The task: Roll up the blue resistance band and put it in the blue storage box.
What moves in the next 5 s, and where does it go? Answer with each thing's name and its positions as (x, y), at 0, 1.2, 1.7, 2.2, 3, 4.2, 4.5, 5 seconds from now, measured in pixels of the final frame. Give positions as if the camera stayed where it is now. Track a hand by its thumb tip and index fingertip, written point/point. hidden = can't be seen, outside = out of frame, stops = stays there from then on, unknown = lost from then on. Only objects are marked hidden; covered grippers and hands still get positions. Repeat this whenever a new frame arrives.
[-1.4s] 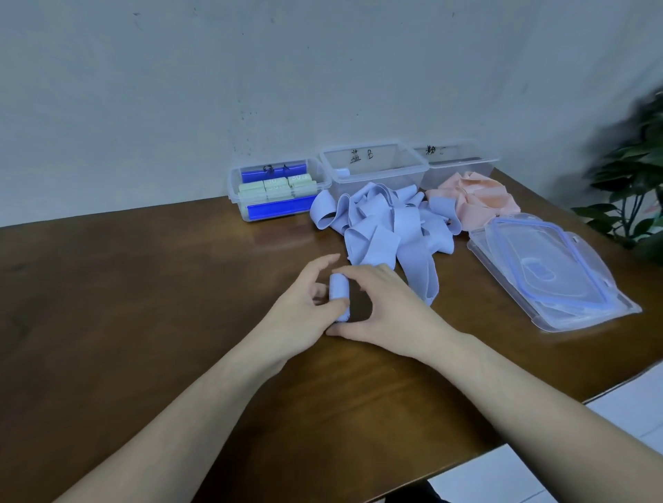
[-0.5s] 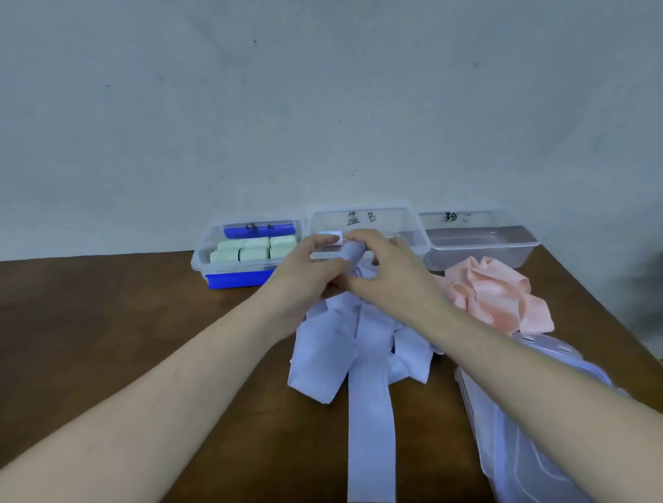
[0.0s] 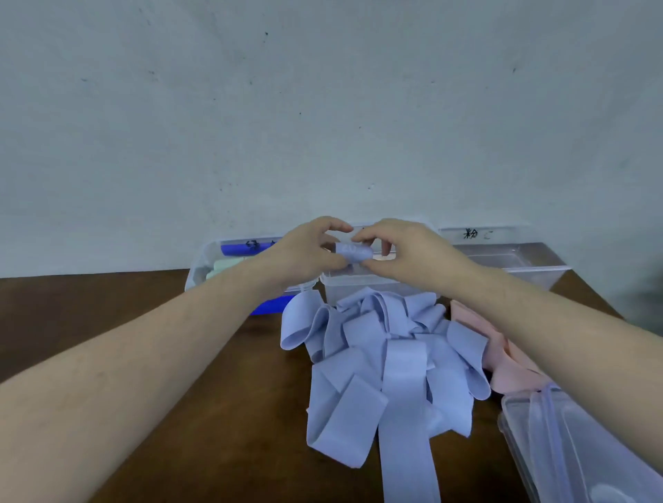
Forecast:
blue resistance band: (354, 252) (342, 265) stops
blue resistance band: (302, 318) (302, 318) (302, 318) (302, 318) (302, 318) (301, 369) (278, 379) (237, 441)
left hand: (347, 261)/(352, 234) (331, 246)/(328, 255) (329, 247)/(324, 255) (328, 247)/(325, 256) (331, 246)/(344, 252) (280, 378)/(289, 375) (252, 391)/(275, 377) (177, 433)/(224, 439)
right hand: (365, 262)/(354, 244) (350, 273)/(347, 259) (349, 272)/(346, 257) (344, 274)/(345, 259) (357, 250)/(353, 252) (338, 373)/(346, 369) (304, 395)/(279, 363) (249, 423)/(229, 434)

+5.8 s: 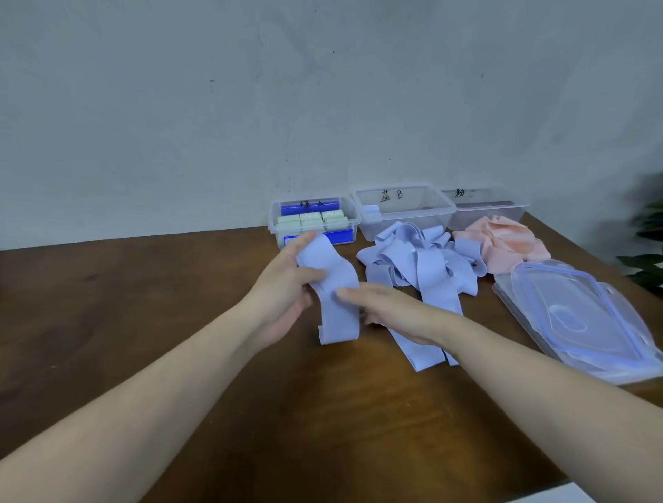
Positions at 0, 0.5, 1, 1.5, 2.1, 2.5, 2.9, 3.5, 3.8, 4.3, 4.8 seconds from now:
blue resistance band: (335, 287) (337, 316) (344, 332) (349, 342) (349, 343) (349, 346) (349, 348) (347, 346) (347, 345) (347, 343) (347, 340)
left hand: (325, 272)/(319, 232) (318, 278)/(333, 237) (330, 305)/(341, 289) (335, 370)/(345, 360) (352, 426)/(356, 421) (350, 429)/(355, 429) (354, 432)/(357, 433) (353, 424)/(357, 421) (352, 421)/(357, 421) (350, 409)/(352, 416) (352, 415)/(353, 411)
right hand: (332, 287)/(322, 299) (331, 331)/(333, 320) (341, 369)/(346, 321) (363, 368)/(354, 348) (378, 424)/(365, 414) (373, 431)/(363, 417) (371, 430)/(365, 427) (369, 425)/(364, 424) (373, 423)/(363, 415) (372, 414)/(364, 411) (372, 409)/(363, 404)

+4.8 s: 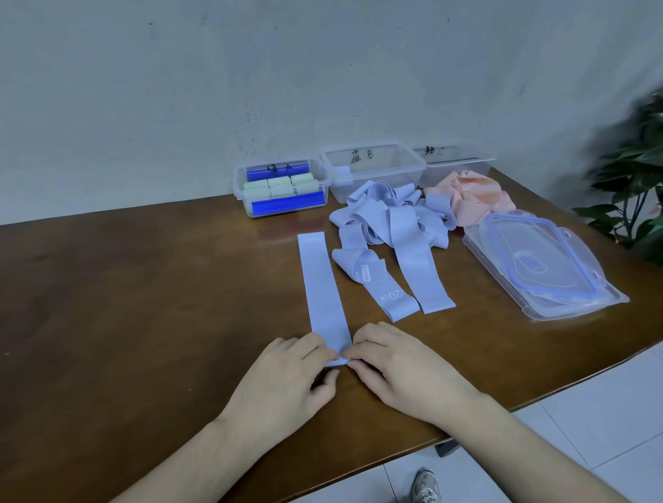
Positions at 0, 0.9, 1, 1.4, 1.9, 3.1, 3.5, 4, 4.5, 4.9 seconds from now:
blue resistance band: (323, 299) (323, 295) (323, 294) (323, 292) (321, 286) (317, 278) (318, 284) (320, 294) (319, 290) (319, 288)
left hand: (332, 367)/(333, 364) (328, 353)/(328, 355) (330, 352)/(331, 345) (325, 352)/(326, 349) (323, 334)/(327, 335) (320, 325)/(323, 312) (318, 323)/(326, 319) (320, 334)/(326, 326) (317, 326)/(324, 320) (313, 315)/(321, 311)
right hand: (351, 359)/(342, 356) (349, 352)/(339, 345) (349, 349)/(338, 342) (350, 344)/(341, 334) (346, 334)/(335, 326) (341, 314)/(331, 310) (340, 321)/(328, 316) (341, 334)/(329, 324) (338, 328)/(328, 317) (338, 322)/(329, 310)

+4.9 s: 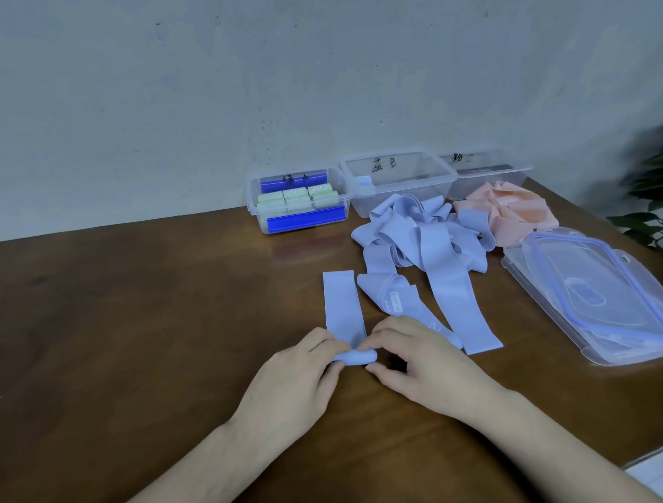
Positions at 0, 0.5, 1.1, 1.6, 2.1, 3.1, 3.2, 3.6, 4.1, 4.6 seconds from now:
blue resistance band: (346, 325) (344, 318) (348, 347) (349, 345) (348, 336) (346, 324) (346, 322) (345, 316) (352, 360) (353, 346)
left hand: (341, 360)/(348, 351) (345, 363)/(348, 344) (350, 379)/(355, 369) (349, 380)/(353, 365) (347, 372)/(352, 353) (342, 346)/(346, 329) (340, 354)/(345, 332) (336, 337)/(343, 316) (339, 372)/(345, 361) (336, 369)/(343, 346)
right hand: (369, 366)/(358, 350) (366, 358)/(356, 341) (374, 382)/(360, 370) (368, 372)/(356, 360) (365, 360)/(355, 347) (359, 340)/(354, 327) (360, 336)/(353, 323) (361, 330)/(350, 316) (367, 375)/(352, 354) (364, 357)/(358, 343)

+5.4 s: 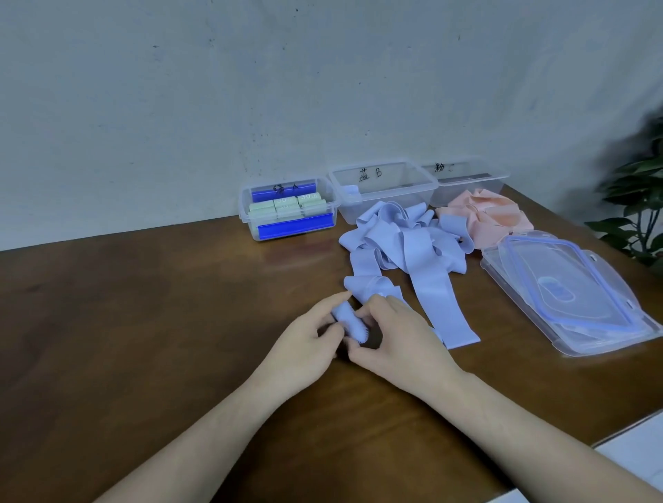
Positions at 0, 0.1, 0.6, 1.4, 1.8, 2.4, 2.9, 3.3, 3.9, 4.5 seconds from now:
blue resistance band: (350, 323) (351, 321) (376, 305) (433, 204) (414, 183) (370, 174) (358, 198) (353, 202) (354, 203) (354, 196)
left hand: (339, 321)/(350, 289) (350, 313)/(356, 289) (380, 299)/(375, 256) (439, 209)/(421, 196) (408, 186)/(391, 176) (366, 182)/(375, 163) (349, 173)/(352, 180) (347, 184)/(342, 197) (346, 186)/(341, 199) (348, 180)/(350, 190)
right hand: (345, 338)/(359, 329) (342, 344)/(360, 328) (365, 333)/(364, 279) (426, 224)/(421, 196) (412, 202)/(403, 167) (380, 180)/(372, 174) (367, 198)/(360, 195) (361, 203)/(356, 200) (361, 206)/(358, 199) (363, 200)/(363, 193)

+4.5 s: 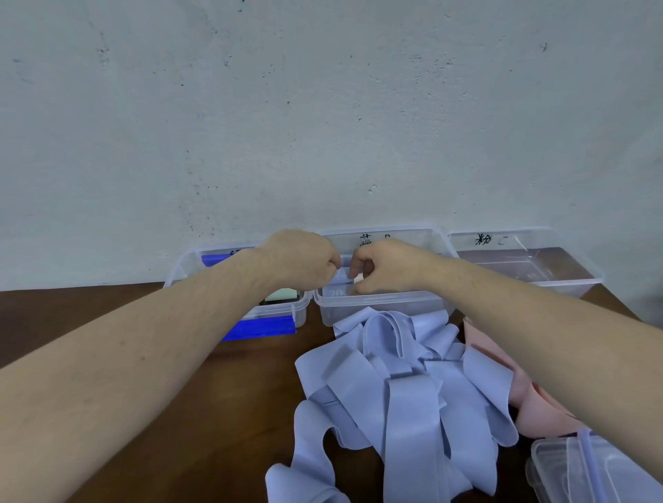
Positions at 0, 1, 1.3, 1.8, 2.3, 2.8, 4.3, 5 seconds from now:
blue resistance band: (413, 436) (413, 436) (388, 471) (384, 483) (251, 461) (211, 436) (246, 468) (236, 478)
left hand: (332, 258)/(337, 267) (338, 420)/(368, 421) (343, 444)/(387, 453) (304, 481)/(319, 424) outside/(149, 483) (77, 439)/(102, 424) outside outside
right hand: (350, 290)/(353, 278) (409, 409)/(397, 378) (424, 403)/(416, 394) (365, 442)/(363, 432) outside/(188, 466) outside outside outside

